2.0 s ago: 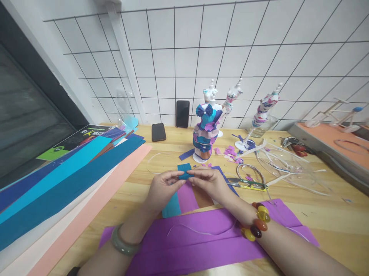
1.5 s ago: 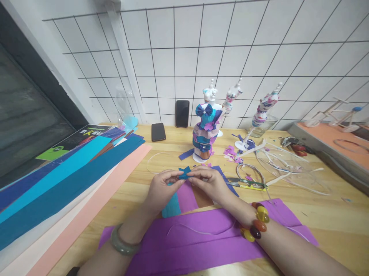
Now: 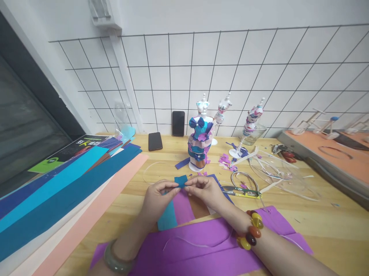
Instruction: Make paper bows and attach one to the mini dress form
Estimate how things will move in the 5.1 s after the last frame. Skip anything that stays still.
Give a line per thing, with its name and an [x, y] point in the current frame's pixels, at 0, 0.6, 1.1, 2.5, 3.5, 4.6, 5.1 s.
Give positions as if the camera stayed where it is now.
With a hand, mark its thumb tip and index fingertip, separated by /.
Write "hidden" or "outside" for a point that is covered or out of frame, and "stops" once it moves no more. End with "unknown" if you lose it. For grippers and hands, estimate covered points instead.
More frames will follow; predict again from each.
left hand: [179, 189]/[179, 186] [180, 189]/[178, 188] [179, 189]/[176, 179] [180, 191]/[180, 187] [179, 190]/[179, 188] [178, 191]/[181, 189] [179, 189]/[178, 187]

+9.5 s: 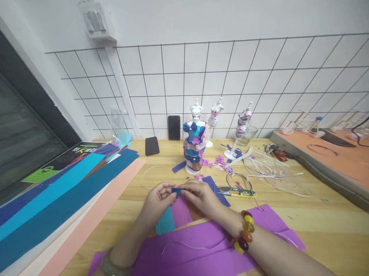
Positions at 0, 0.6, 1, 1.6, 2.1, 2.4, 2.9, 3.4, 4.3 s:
left hand: [178, 194]/[176, 187] [179, 196]/[174, 180] [175, 196]/[181, 193] stops
right hand: [182, 192]/[176, 190] [182, 192]/[177, 191] [182, 195]/[176, 194] [182, 188]/[180, 186] [179, 192]/[183, 203] [184, 184]/[180, 191] [180, 189]/[179, 186] [181, 198]/[174, 194] [180, 194]/[175, 196]

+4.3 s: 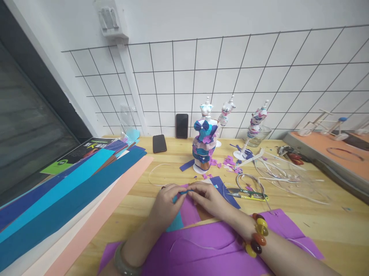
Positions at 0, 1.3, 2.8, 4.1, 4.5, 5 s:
left hand: [184, 194]/[189, 192] [182, 193]/[185, 182] [182, 193]/[186, 181] [187, 193]/[184, 178] stops

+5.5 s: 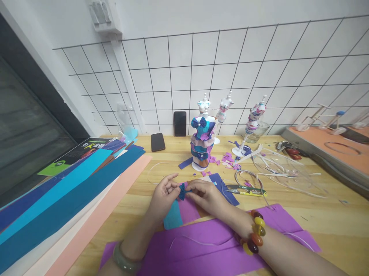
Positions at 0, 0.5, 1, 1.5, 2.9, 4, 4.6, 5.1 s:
small teal paper bow piece: [182, 192] [183, 190] [183, 189] [183, 189] [184, 192] [188, 195] [189, 195] [191, 195]
left hand: [182, 187]/[179, 175] [184, 188]/[180, 176] [185, 191]/[180, 175] [186, 194]/[181, 175] [182, 194]/[188, 191] [184, 195]/[191, 195] [184, 197]/[192, 196] [187, 197]/[193, 196]
right hand: [188, 194]/[184, 193] [188, 195]/[184, 196] [189, 190]/[186, 189] [189, 192]/[185, 190] [190, 195]/[186, 194] [281, 172]/[289, 180] [283, 201]/[289, 207] [277, 209]/[291, 221]

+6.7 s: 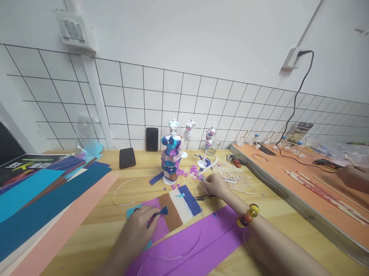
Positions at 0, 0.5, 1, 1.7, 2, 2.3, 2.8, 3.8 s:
small teal paper bow piece: [161, 212] [161, 207] [153, 198] [164, 210] [164, 209] [158, 203] [158, 202] [168, 210]
thin roll of double-sided tape: [206, 189] [205, 177] [177, 199] [182, 202] [184, 200] [178, 207] [175, 218] [173, 223]
left hand: [158, 214]/[163, 213] [159, 211]/[162, 211] [155, 203]/[153, 205] [167, 213]/[167, 217] [167, 211]/[163, 217] [162, 207]/[158, 212] [161, 207]/[158, 211] [169, 215]/[166, 220]
right hand: [206, 183]/[209, 190] [212, 175]/[211, 183] [186, 202]/[188, 205] [177, 214]/[175, 214] [182, 205]/[180, 202] [176, 221]/[176, 196] [178, 220]/[172, 216] [175, 228]/[174, 229]

